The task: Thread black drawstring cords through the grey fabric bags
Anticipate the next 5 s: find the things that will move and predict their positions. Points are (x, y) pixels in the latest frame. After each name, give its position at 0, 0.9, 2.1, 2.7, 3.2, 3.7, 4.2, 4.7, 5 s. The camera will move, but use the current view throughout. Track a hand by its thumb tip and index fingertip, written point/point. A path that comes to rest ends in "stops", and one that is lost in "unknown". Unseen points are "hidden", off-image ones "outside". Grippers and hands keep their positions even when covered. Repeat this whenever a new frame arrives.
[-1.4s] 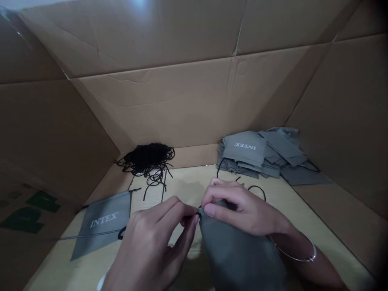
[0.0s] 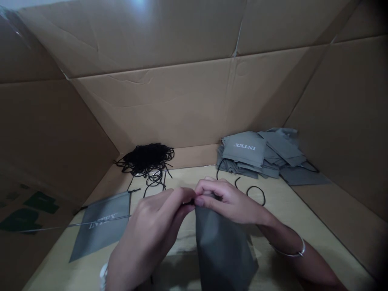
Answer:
grey fabric bag: (223, 247) (217, 230) (216, 209) (207, 208) (222, 216) (225, 231) (206, 207) (222, 235) (222, 233)
metal threading rod with red tip: (112, 219) (184, 200) (157, 195) (135, 206) (170, 190) (175, 192) (170, 185) (160, 187) (158, 187)
black drawstring cord: (191, 216) (182, 237) (191, 228) (190, 226) (185, 224) (183, 234) (182, 240) (165, 193) (163, 193)
left hand: (191, 207)/(193, 203) (179, 202)/(180, 209) (179, 194)/(180, 197) (178, 195)/(181, 198) (163, 190)/(164, 198) (173, 192)/(174, 198) (167, 187)/(170, 185) (158, 190)/(161, 189) (155, 189)/(158, 189)
right hand: (193, 201)/(196, 206) (204, 203)/(203, 201) (205, 189)/(203, 189) (198, 191)/(196, 190) (232, 183)/(222, 181) (222, 188)/(214, 189) (214, 190)/(202, 179) (255, 205)/(235, 176) (253, 201)/(235, 175)

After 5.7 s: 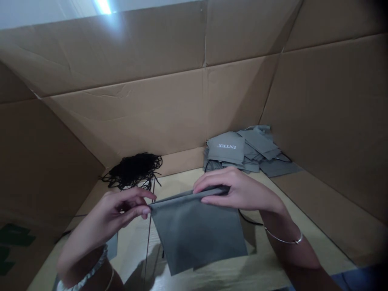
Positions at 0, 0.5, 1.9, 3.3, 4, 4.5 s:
grey fabric bag: (197, 231) (191, 224) (188, 210) (189, 215) (183, 211) (182, 206)
metal threading rod with red tip: (149, 205) (138, 200) (144, 196) (143, 191) (142, 197) (139, 194)
black drawstring cord: (163, 253) hidden (163, 243) (138, 215) (139, 222) (138, 219)
left hand: (149, 207)/(154, 202) (134, 204)/(141, 199) (144, 201)/(140, 211) (141, 195)/(136, 209) (140, 200)/(131, 216) (135, 199)/(135, 208)
right hand: (203, 201)/(194, 198) (223, 172)/(211, 172) (228, 165)/(221, 153) (216, 168)/(214, 168) (213, 173)/(213, 176) (223, 150)/(212, 158)

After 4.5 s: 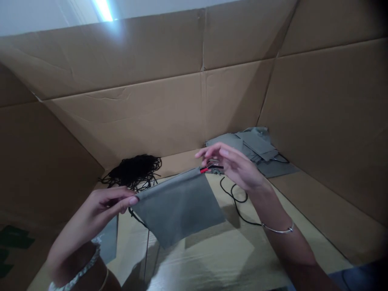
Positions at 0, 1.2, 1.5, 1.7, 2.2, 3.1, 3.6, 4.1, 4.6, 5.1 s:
grey fabric bag: (179, 206) (174, 206) (178, 214) (179, 222) (185, 242) (180, 210) (179, 212) (188, 192) (188, 204) (160, 197)
metal threading rod with red tip: (138, 195) (140, 195) (139, 198) (137, 200) (133, 210) (137, 198) (137, 199) (154, 170) (153, 186) (126, 186)
black drawstring cord: (137, 218) (133, 216) (133, 217) (130, 218) (126, 225) (148, 221) (151, 214) (164, 175) (169, 228) (163, 228)
left hand: (135, 199)/(134, 208) (140, 199)/(138, 207) (136, 202)/(135, 211) (133, 203)/(132, 214) (131, 211)/(129, 224) (156, 196)/(154, 204) (163, 195)/(162, 198) (146, 176)/(149, 167) (176, 189)/(177, 183) (147, 186)/(145, 183)
right hand: (219, 151)/(209, 159) (210, 166)/(207, 172) (214, 178)/(208, 179) (214, 194)/(211, 191) (222, 207)/(218, 203) (192, 189)/(186, 189) (185, 190)/(186, 190) (198, 170)/(199, 172) (186, 182)/(186, 184) (219, 158)/(216, 160)

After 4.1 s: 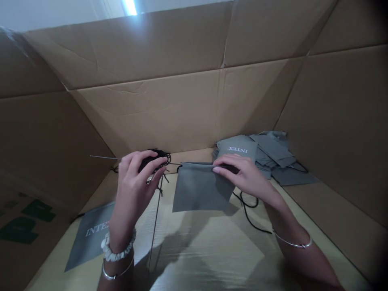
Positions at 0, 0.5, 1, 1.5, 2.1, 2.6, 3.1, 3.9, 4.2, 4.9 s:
grey fabric bag: (202, 188) (201, 200) (173, 190) (168, 188) (169, 190) (169, 191) (171, 195) (172, 200) stops
metal threading rod with red tip: (170, 163) (168, 179) (142, 175) (135, 176) (134, 177) (134, 178) (137, 181) (139, 182) (138, 181) (142, 178)
black drawstring cord: (178, 169) (181, 221) (174, 220) (151, 223) hidden hidden hidden hidden hidden hidden
black drawstring cord: (247, 204) (247, 204) (247, 204) (234, 202) (216, 200) stops
left hand: (162, 169)/(166, 160) (191, 185)/(191, 179) (162, 178)/(159, 175) (153, 176)/(149, 174) (153, 177)/(149, 175) (153, 177)/(149, 175) (157, 180)/(154, 179) (158, 182)/(157, 181) (157, 182)/(155, 181) (156, 181)/(153, 180)
right hand: (214, 168)/(213, 170) (200, 179)/(200, 181) (234, 158)/(231, 160) unknown

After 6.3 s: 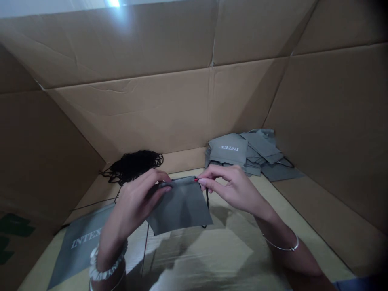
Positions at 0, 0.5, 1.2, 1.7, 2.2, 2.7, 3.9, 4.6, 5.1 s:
grey fabric bag: (179, 205) (183, 200) (185, 201) (189, 201) (191, 191) (186, 195) (181, 188) (176, 193) (176, 198)
metal threading rod with red tip: (121, 198) (123, 200) (125, 200) (123, 201) (134, 195) (137, 190) (125, 189) (124, 190) (128, 191)
black drawstring cord: (169, 203) (154, 228) (152, 234) (153, 235) (160, 217) (144, 218) (148, 214) (146, 217) (144, 216)
black drawstring cord: (207, 202) (204, 215) (211, 212) (219, 203) (228, 193) (227, 201) (220, 210) (220, 212) (223, 214)
left hand: (168, 189)/(170, 185) (174, 187)/(176, 190) (175, 187)/(177, 190) (179, 189)/(181, 192) (167, 188)/(167, 187) (153, 187)/(157, 188) (146, 186)/(147, 186) (143, 188)/(144, 189) (147, 189)/(147, 191)
right hand: (199, 180)/(200, 186) (197, 186)/(198, 193) (198, 185)/(192, 189) (196, 185)/(191, 187) (215, 168)/(212, 167) (218, 172)/(216, 163) (219, 167)/(217, 169) (214, 174)/(207, 172) (213, 182)/(202, 180)

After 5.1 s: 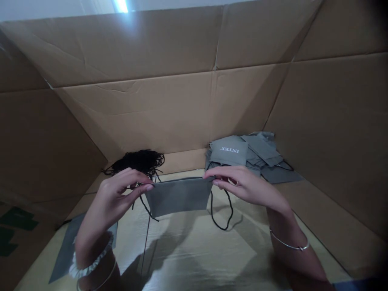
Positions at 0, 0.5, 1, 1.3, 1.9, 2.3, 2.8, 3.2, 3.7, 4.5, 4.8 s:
grey fabric bag: (179, 196) (179, 199) (182, 211) (185, 213) (189, 223) (186, 235) (185, 242) (187, 242) (191, 241) (187, 237) (188, 231)
black drawstring cord: (148, 211) (147, 210) (148, 206) (147, 207) (149, 200) (138, 201) (138, 201) (144, 202) (136, 201) (136, 197) (132, 199)
black drawstring cord: (223, 212) (226, 214) (231, 217) (230, 219) (232, 212) (229, 207) (232, 212) (233, 214) (239, 221) (229, 226) (233, 220)
left hand: (151, 186)/(151, 188) (153, 187)/(153, 192) (159, 189)/(160, 188) (154, 192)/(153, 190) (148, 193)/(151, 194) (141, 190)/(144, 191) (141, 194)/(146, 192) (140, 195)/(146, 196) (143, 193)/(144, 199) (147, 184)/(147, 190) (150, 186)/(148, 189)
right hand: (214, 181)/(203, 179) (216, 186)/(200, 184) (210, 192)/(211, 192) (213, 193)/(215, 193) (219, 196)/(220, 195) (225, 192)/(212, 191) (229, 202)/(219, 202) (228, 207)/(225, 205) (224, 210)/(232, 216) (224, 225)/(227, 221) (224, 219)/(230, 222)

